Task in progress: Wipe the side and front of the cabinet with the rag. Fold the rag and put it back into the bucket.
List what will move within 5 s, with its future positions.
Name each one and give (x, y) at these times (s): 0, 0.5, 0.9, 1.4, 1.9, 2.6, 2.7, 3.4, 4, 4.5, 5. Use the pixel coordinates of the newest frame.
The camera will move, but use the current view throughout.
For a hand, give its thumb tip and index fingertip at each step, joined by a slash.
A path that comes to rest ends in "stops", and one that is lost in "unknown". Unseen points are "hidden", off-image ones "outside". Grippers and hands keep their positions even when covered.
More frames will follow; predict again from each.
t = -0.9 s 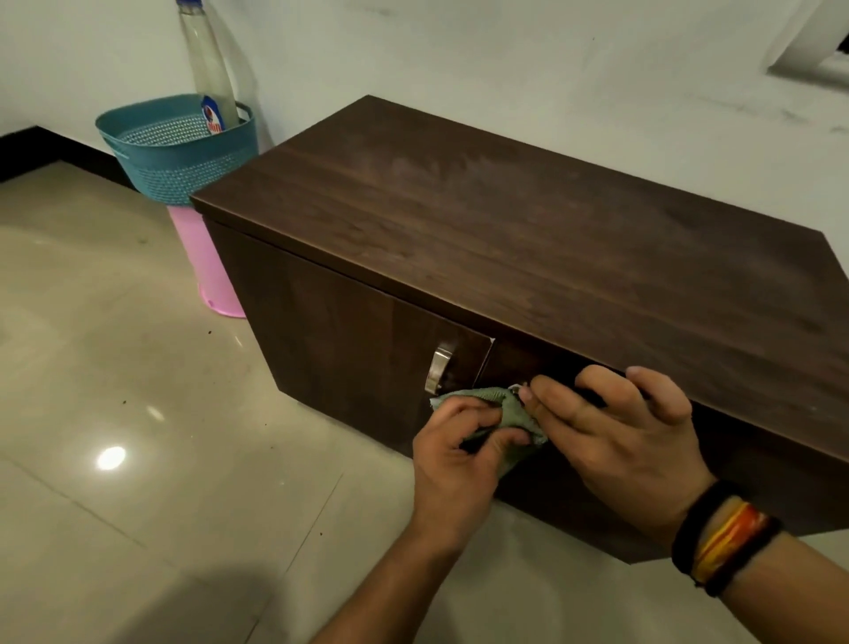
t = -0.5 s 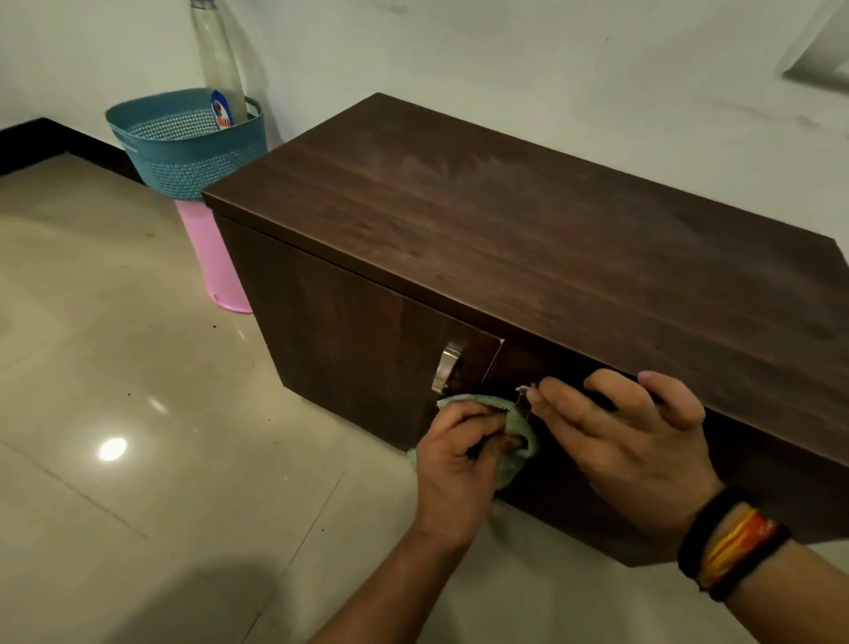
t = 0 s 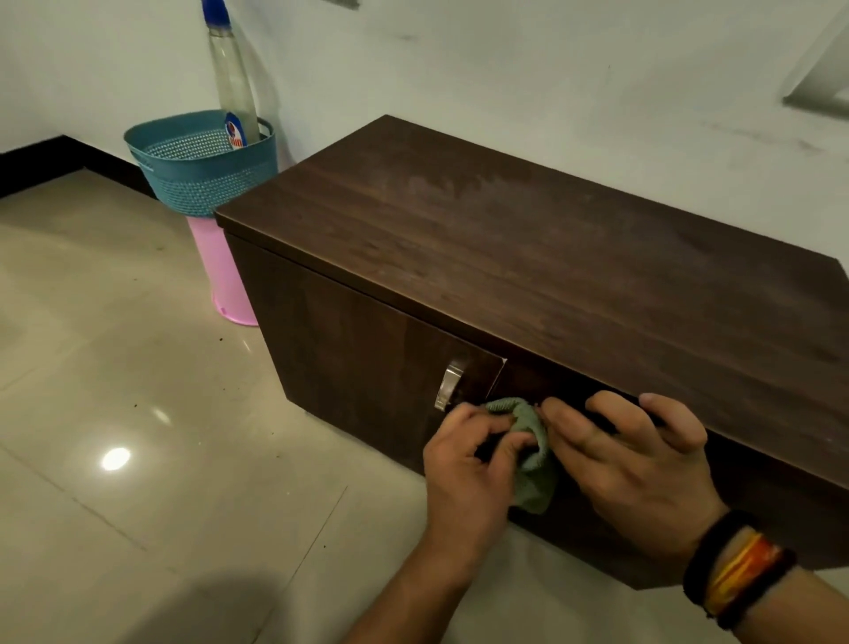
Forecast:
green rag: (531, 451) (535, 473) (513, 467) (432, 473) (433, 271) outside outside outside hidden hidden (570, 55)
left hand: (520, 431)/(518, 429) (521, 433)/(519, 424) (491, 457)/(502, 454) (391, 443)/(391, 440) (404, 153)/(407, 154) unknown
right hand: (571, 421)/(550, 413) (576, 425)/(553, 417) (573, 426)/(548, 414) (527, 419)/(527, 397) (510, 216)/(493, 197) unknown

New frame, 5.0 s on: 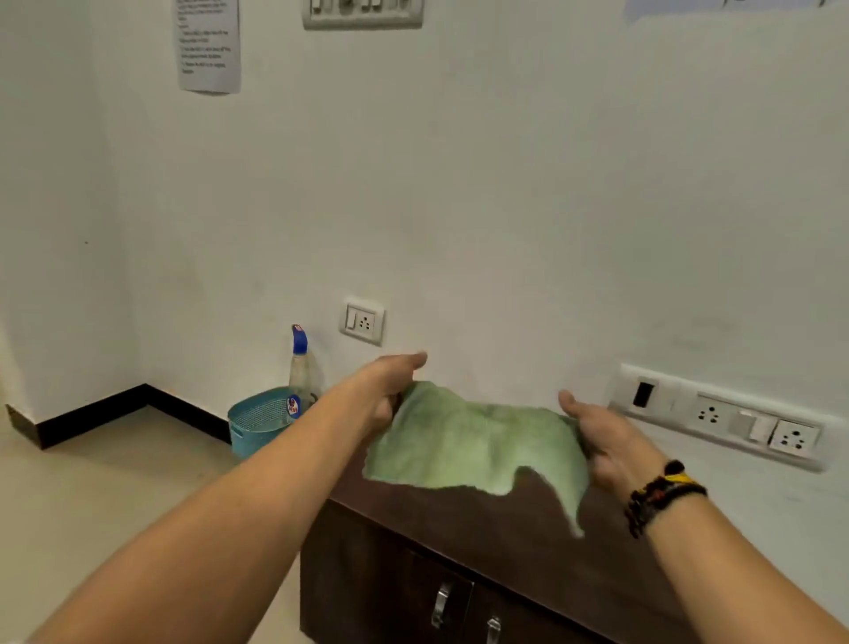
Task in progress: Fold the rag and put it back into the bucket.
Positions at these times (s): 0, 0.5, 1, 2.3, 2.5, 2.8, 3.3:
green rag: (478, 445) (502, 390) (491, 366) (489, 401) (496, 359) (473, 372) (459, 398)
left hand: (437, 367)/(439, 390) (410, 331)/(410, 316) (410, 298)/(399, 308) (461, 366)/(463, 360) (454, 353)/(457, 319) (439, 337)/(441, 329) (405, 361)/(427, 358)
right hand: (550, 397)/(537, 418) (586, 370)/(589, 353) (591, 325)/(594, 346) (530, 380)/(517, 372) (539, 377)/(549, 309) (497, 410)/(480, 352) (506, 348)/(452, 374)

